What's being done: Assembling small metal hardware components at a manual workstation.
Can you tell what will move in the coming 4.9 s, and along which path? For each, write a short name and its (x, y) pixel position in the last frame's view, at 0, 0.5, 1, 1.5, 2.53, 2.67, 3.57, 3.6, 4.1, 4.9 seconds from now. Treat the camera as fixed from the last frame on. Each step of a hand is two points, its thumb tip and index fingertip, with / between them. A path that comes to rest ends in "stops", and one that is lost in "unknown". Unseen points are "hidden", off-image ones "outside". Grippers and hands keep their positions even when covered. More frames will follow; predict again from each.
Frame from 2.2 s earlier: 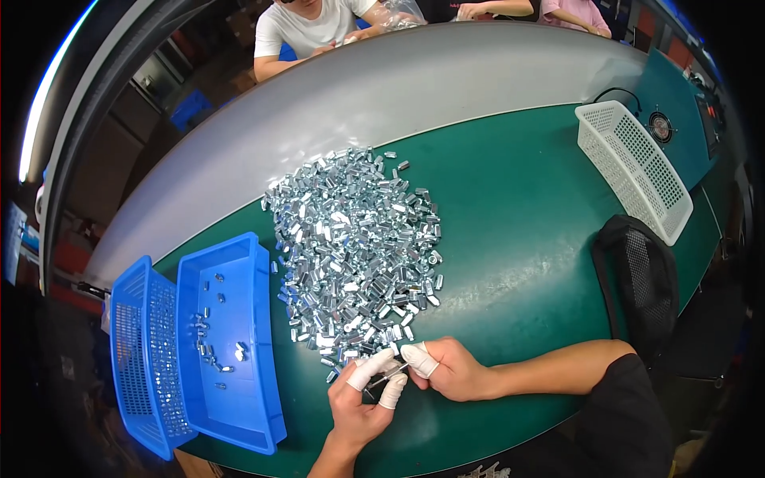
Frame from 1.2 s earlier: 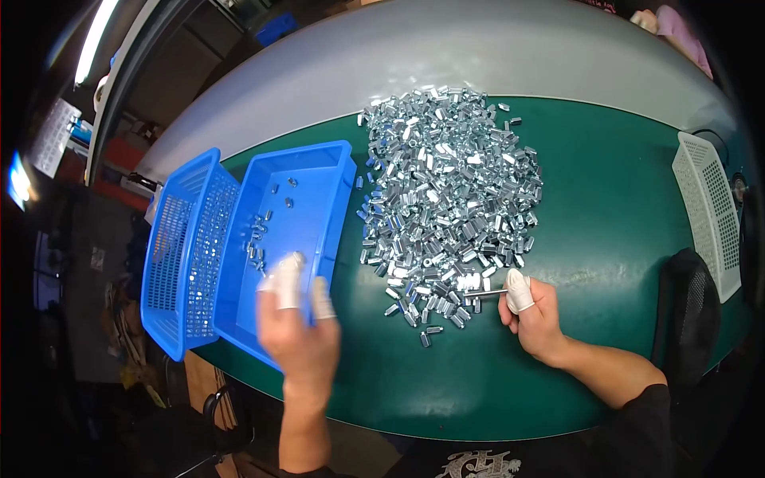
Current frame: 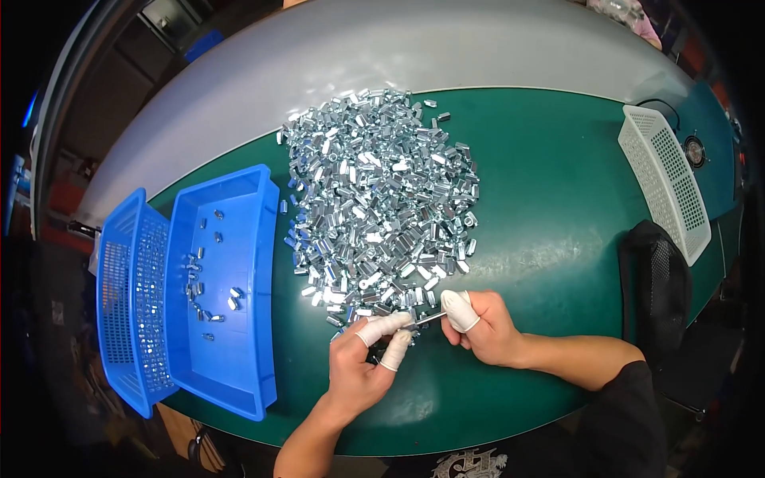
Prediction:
thin metal rod tool: (426, 319) (433, 334) (435, 306) (433, 312) (427, 325) (425, 332) (416, 351) (417, 349) (431, 340) (427, 335)
small silver metal sleeve: (406, 326) (418, 340) hidden hidden hidden hidden hidden hidden hidden hidden
small silver metal sleeve: hidden hidden hidden hidden (396, 332) (405, 338) (409, 353) (410, 352) (420, 343) hidden
left hand: (405, 336)/(404, 319) (412, 343)/(409, 331) (337, 332)/(325, 329) (341, 311)/(315, 293) (400, 338)/(389, 327) (410, 344)/(399, 330) (428, 361)/(418, 339) (429, 361)/(417, 334) (421, 349)/(416, 335) (349, 318)/(337, 315)
right hand: (449, 298)/(455, 336) (443, 321)/(448, 350) (463, 285)/(463, 328) unknown

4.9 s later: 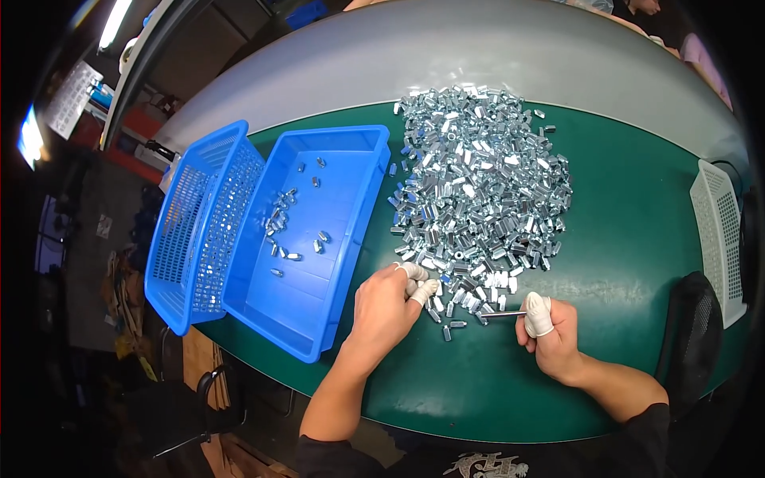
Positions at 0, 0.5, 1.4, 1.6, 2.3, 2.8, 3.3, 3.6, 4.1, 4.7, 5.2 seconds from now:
thin metal rod tool: (502, 314) (500, 309) (489, 334) (503, 328) (511, 302) (512, 301) (503, 307) (505, 305) (489, 326) (493, 324) (505, 300)
small silver metal sleeve: hidden (443, 287) (480, 335) (493, 330) hidden hidden hidden hidden hidden hidden hidden
small silver metal sleeve: hidden hidden hidden hidden hidden (450, 291) (466, 309) (475, 305) (474, 327) (485, 325) (328, 208)
left hand: (431, 285)/(419, 280) (442, 289)/(438, 271) (496, 344)/(490, 330) (490, 335)/(487, 325) (454, 295)/(435, 287) (456, 298)/(444, 287) (471, 322)/(468, 298) (468, 309)/(477, 286) (486, 335)/(488, 321) (494, 328)/(495, 316) (429, 273)/(403, 245)
right hand: (536, 300)/(527, 332) (533, 295)/(526, 333) (512, 319)/(506, 349) (522, 311)/(510, 343) (548, 287)/(534, 326) (546, 288)/(530, 321) (539, 292)/(528, 328) (538, 291)/(527, 330) (510, 312)/(506, 345) (511, 310)/(509, 345) (534, 288)/(524, 317)

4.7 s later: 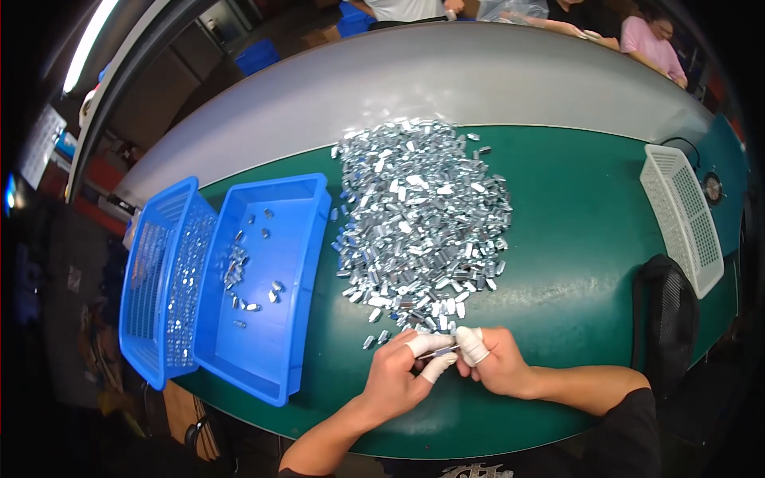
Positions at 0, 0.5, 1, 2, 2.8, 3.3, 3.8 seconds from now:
thin metal rod tool: (446, 350) (456, 325) (457, 329) (453, 350) (462, 332) (478, 313) hidden
small silver metal sleeve: (439, 353) (275, 262) hidden hidden hidden hidden hidden
small silver metal sleeve: hidden hidden (387, 313) (446, 353) hidden hidden hidden
left hand: (448, 354)/(448, 342) (377, 312)/(348, 289) (396, 316)/(386, 312) (448, 357)/(447, 348) (379, 325)/(364, 318) (397, 318)/(390, 304) (461, 344)/(453, 340)
right hand: (461, 335)/(467, 366) (483, 310)/(478, 338) (483, 311)/(479, 342) (458, 334)/(460, 367) (490, 312)/(478, 336) (502, 305)/(488, 310) (525, 295)/(526, 313)

